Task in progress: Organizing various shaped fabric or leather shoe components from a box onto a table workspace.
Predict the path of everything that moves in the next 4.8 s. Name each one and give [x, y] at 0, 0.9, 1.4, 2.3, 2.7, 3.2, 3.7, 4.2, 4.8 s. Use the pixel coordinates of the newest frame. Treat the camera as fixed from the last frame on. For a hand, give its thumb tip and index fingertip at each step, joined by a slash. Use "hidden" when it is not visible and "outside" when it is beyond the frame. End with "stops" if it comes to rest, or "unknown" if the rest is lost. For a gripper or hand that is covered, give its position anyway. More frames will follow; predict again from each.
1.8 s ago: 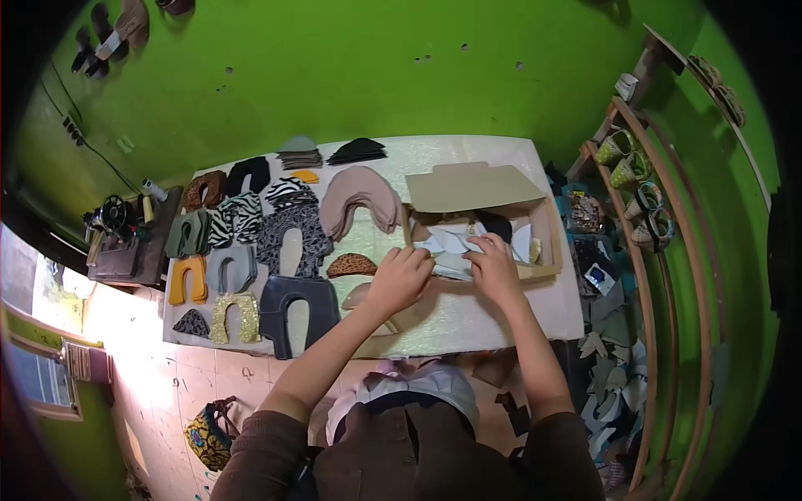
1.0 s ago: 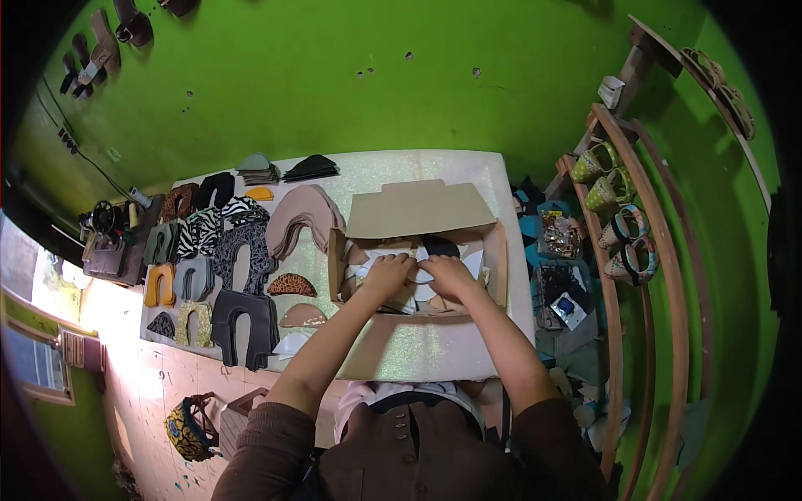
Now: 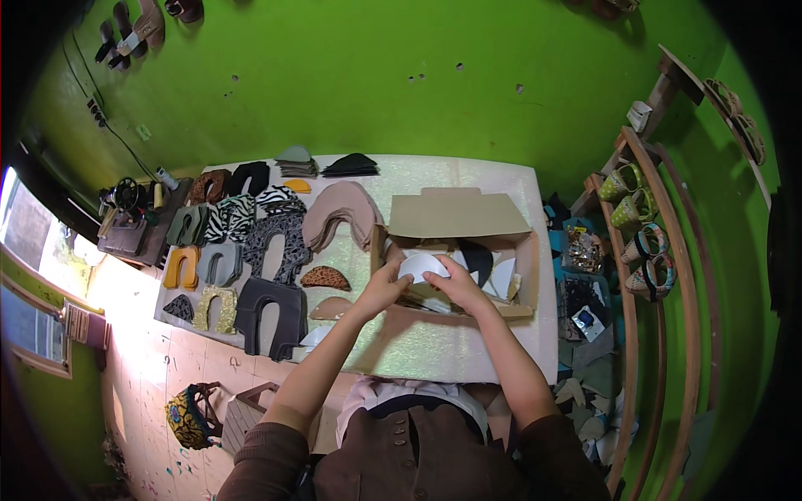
white half-moon piece: [422, 267] [337, 328] [337, 337] [334, 337] [334, 335] [329, 335] [323, 340] [331, 342] hidden
left hand: [413, 277]/[411, 269] [326, 328]/[324, 323] [330, 347]/[327, 334] [330, 348]/[327, 334] [330, 345]/[332, 325] [331, 346]/[336, 323] [335, 349]/[336, 322] [340, 355]/[343, 325] [419, 308]/[428, 289]
right hand: [425, 276]/[425, 263] [353, 332]/[357, 319] [352, 344]/[360, 329] [357, 332]/[360, 324] [359, 335]/[361, 323] [357, 331]/[357, 324] [344, 350]/[345, 326] [345, 349]/[349, 328] [447, 287]/[446, 291]

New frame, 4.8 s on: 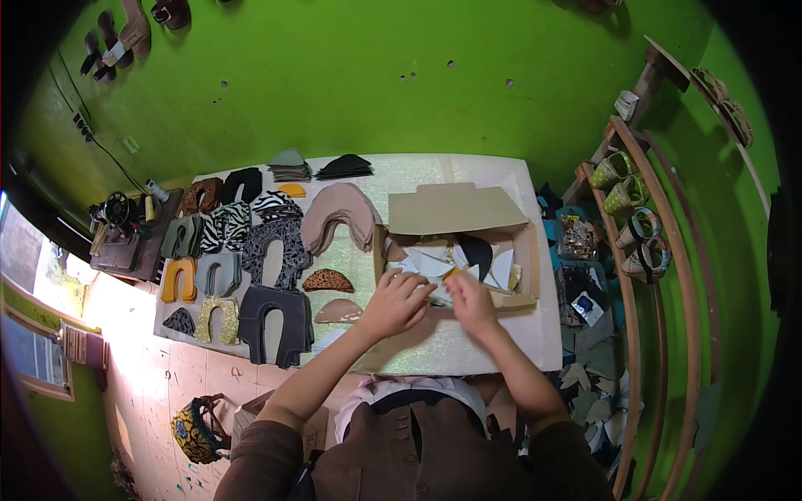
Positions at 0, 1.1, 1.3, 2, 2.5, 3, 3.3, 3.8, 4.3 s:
black rounded triangular piece: [476, 253] [467, 256] [468, 256] [447, 251] [455, 239] [457, 246] [456, 245] [428, 232] [367, 201]
left hand: [425, 304]/[433, 285] [471, 292]/[460, 257] [475, 287]/[464, 252] [435, 267]/[431, 263] [462, 263]/[458, 248] [446, 269]/[448, 265] [435, 264]/[435, 262] [396, 259]/[393, 254] [341, 224]/[338, 212]
right hand: [451, 282]/[450, 285] [471, 270]/[465, 257] [477, 253]/[477, 240] [472, 258]/[471, 254] [477, 258]/[480, 251] [482, 261]/[480, 241] [484, 250]/[484, 236] [463, 241]/[464, 226] [405, 213]/[400, 207]

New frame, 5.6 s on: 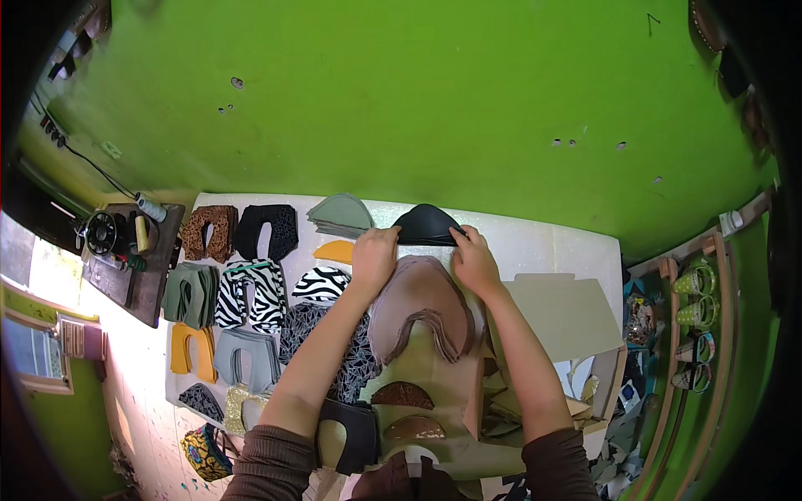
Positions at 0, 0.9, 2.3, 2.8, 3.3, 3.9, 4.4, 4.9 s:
tan half-moon piece with gold edge: hidden hidden hidden [527, 370] [527, 379] [524, 368] [526, 387] [501, 391]
white half-moon piece: hidden hidden hidden [545, 360] [550, 380] [545, 382] hidden hidden
left hand: [394, 240]/[397, 230] [421, 266]/[421, 254] [516, 378]/[520, 369] [520, 380]/[514, 370] [523, 385]/[517, 378] [517, 381]/[516, 373] [516, 390]/[520, 389] [476, 408]/[476, 401]
right hand: [458, 252]/[454, 230] [476, 266]/[466, 248] [501, 399]/[505, 380] [543, 373]/[540, 359] [555, 379]/[549, 372] [552, 379]/[551, 375] [561, 378]/[548, 370] [525, 393]/[523, 380]

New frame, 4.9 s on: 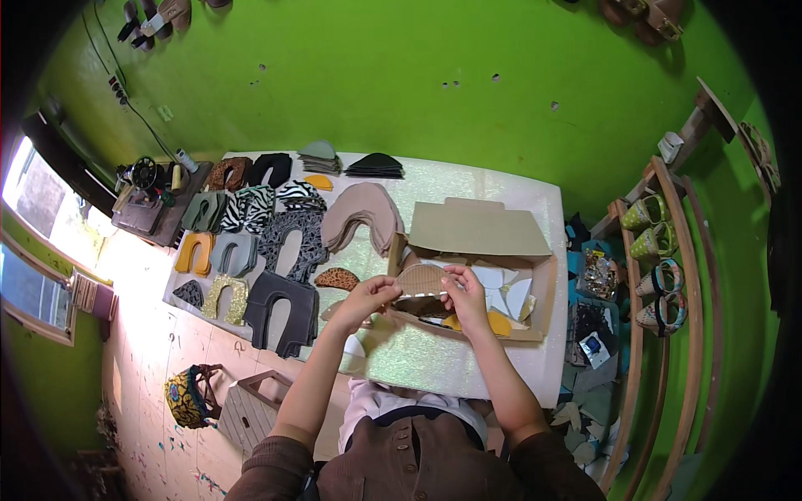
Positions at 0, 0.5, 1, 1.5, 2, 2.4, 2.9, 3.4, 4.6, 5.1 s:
tan half-moon piece with gold edge: [421, 281] [347, 309] [352, 313] [349, 311] [355, 312] [353, 314] [343, 311] stops
left hand: [394, 286]/[398, 286] [329, 307]/[333, 304] [332, 309]/[335, 308] [327, 303]/[329, 297] [347, 326]/[352, 298] [350, 325]/[351, 299] [415, 304]/[418, 290] [459, 291]/[457, 283] [437, 269]/[441, 264] [429, 277]/[435, 270]
right hand: [441, 281]/[441, 271] [368, 322]/[366, 307] [374, 324]/[370, 309] [369, 328]/[372, 309] [360, 328]/[364, 300] [359, 327]/[362, 304] [429, 300]/[434, 292] [470, 290]/[469, 284] [497, 270]/[499, 264] [502, 267]/[505, 265]

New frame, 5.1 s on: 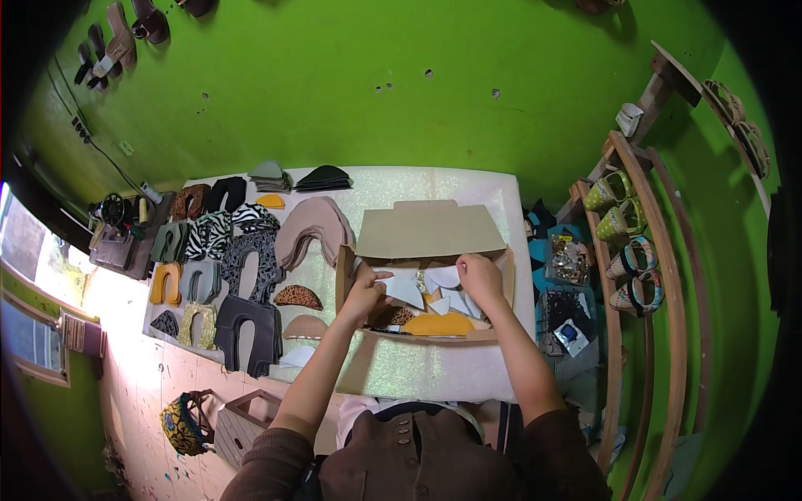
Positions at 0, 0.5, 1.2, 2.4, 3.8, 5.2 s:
white half-moon pieces: [405, 288] [423, 295] [374, 286] [304, 335] [313, 351] [320, 364]
left hand: [385, 285]/[392, 277] [402, 288]/[408, 278] [358, 287]/[364, 274] [292, 329]/[297, 321] [304, 357]/[312, 343] [318, 369]/[321, 346]
right hand: [459, 267]/[463, 264] [435, 281]/[430, 281] [369, 287]/[371, 259] [310, 342]/[313, 316] [328, 359]/[333, 345] [329, 370]/[329, 349]

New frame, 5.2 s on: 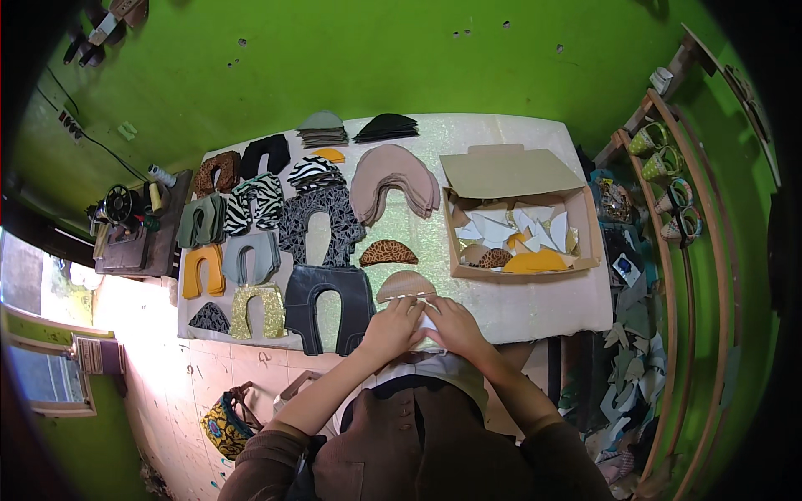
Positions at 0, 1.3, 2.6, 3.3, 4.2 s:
white half-moon pieces: [426, 323] [407, 321] stops
white half-moon piece: hidden hidden [514, 226] [519, 213] [536, 207]
left hand: [422, 330]/[422, 304] [518, 237]/[510, 235] [485, 234]/[477, 227] [477, 228]/[469, 224] [502, 242]/[489, 223]
right hand: [428, 330]/[427, 306] [547, 220]/[542, 215] [526, 231]/[529, 232] [537, 222]/[537, 218] [550, 222]/[541, 208]

